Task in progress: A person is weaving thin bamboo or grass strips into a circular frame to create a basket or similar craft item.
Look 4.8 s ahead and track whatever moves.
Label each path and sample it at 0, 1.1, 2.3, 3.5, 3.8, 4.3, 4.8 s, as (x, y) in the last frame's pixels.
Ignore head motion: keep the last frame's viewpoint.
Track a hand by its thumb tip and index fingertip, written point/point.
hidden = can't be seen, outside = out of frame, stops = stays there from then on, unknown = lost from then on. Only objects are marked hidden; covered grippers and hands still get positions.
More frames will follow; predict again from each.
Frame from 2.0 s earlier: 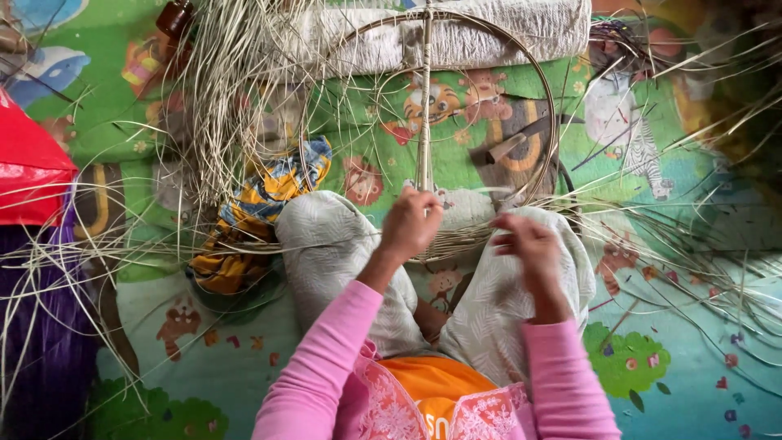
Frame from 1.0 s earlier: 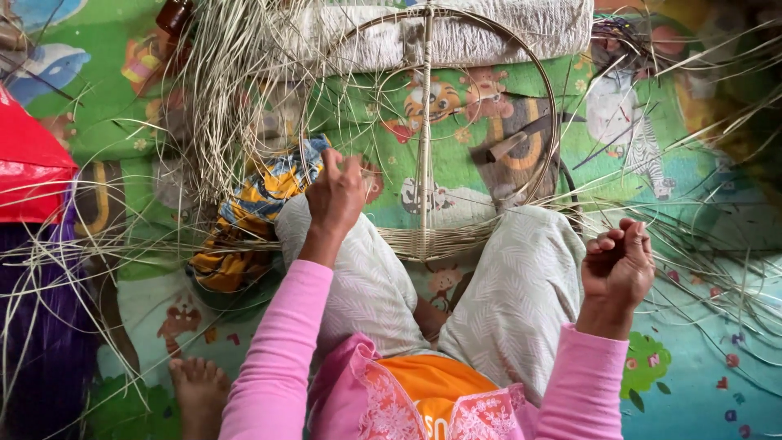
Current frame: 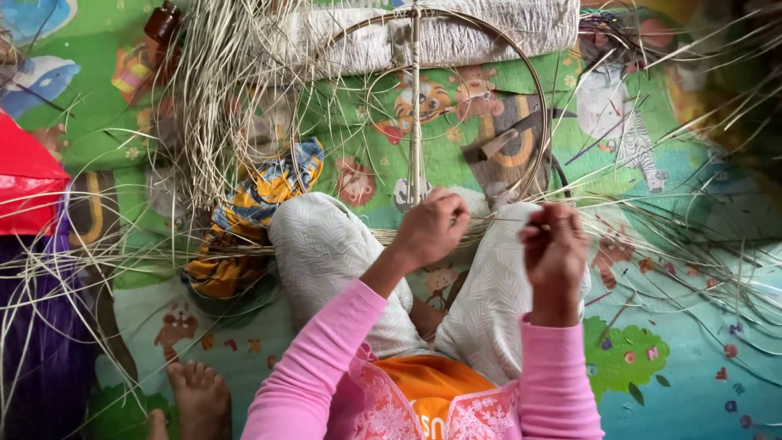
thin pale weaving strip: (501, 208) (538, 202) (431, 218) (424, 209) (418, 212) stops
left hand: (463, 213)/(459, 218) (411, 213)/(408, 216) (406, 214)/(402, 206) (416, 207)/(408, 211) (414, 210)/(408, 213) (406, 213)/(413, 208) (406, 215)/(411, 211)
right hand: (566, 205)/(558, 210) (760, 190)/(739, 209) (452, 218)/(458, 223) (433, 213)/(432, 206) (418, 216)/(420, 212) (425, 212)/(431, 218) (421, 214)/(428, 220)

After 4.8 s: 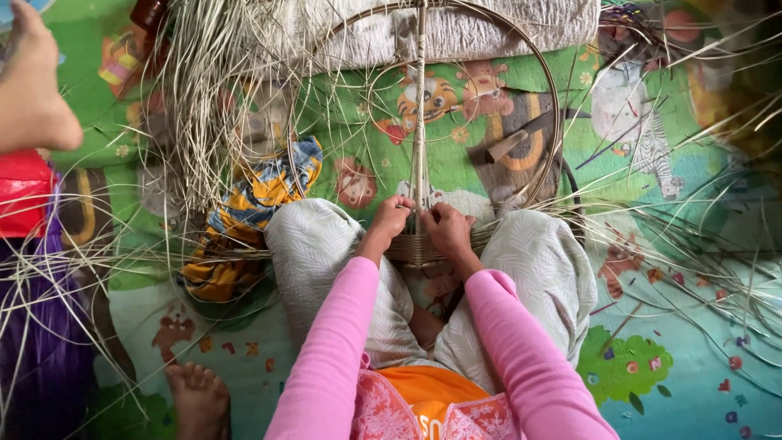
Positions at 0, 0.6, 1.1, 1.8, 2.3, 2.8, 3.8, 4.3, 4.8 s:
thin pale weaving strip: (418, 211) (416, 213) (412, 215) (424, 217) (425, 225) (423, 229) (418, 230) stops
left hand: (408, 212)/(413, 207) (407, 212)/(410, 212) (375, 206)/(374, 209) (410, 207)/(401, 195) (414, 227)/(405, 197) (400, 226)/(395, 203) (376, 219)/(375, 216) (411, 217)/(395, 196) (401, 227)/(405, 218)
right hand: (423, 212)/(430, 219) (420, 215)/(427, 218) (443, 218)/(449, 222) (442, 219)/(444, 219) (438, 226)/(440, 228) (445, 229)/(446, 232) (455, 227)/(460, 233) (431, 221)/(440, 193) (424, 235)/(426, 204)

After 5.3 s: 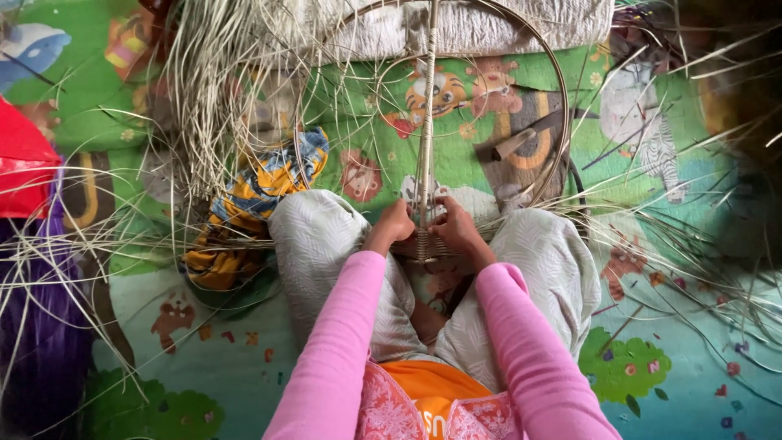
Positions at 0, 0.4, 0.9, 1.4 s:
left hand: (405, 223)/(408, 217) (392, 188)/(390, 171) (334, 159)/(332, 140) (343, 144)/(346, 144)
right hand: (430, 233)/(432, 203) (454, 208)/(464, 191) (458, 214)/(463, 205) (459, 207)/(461, 203)

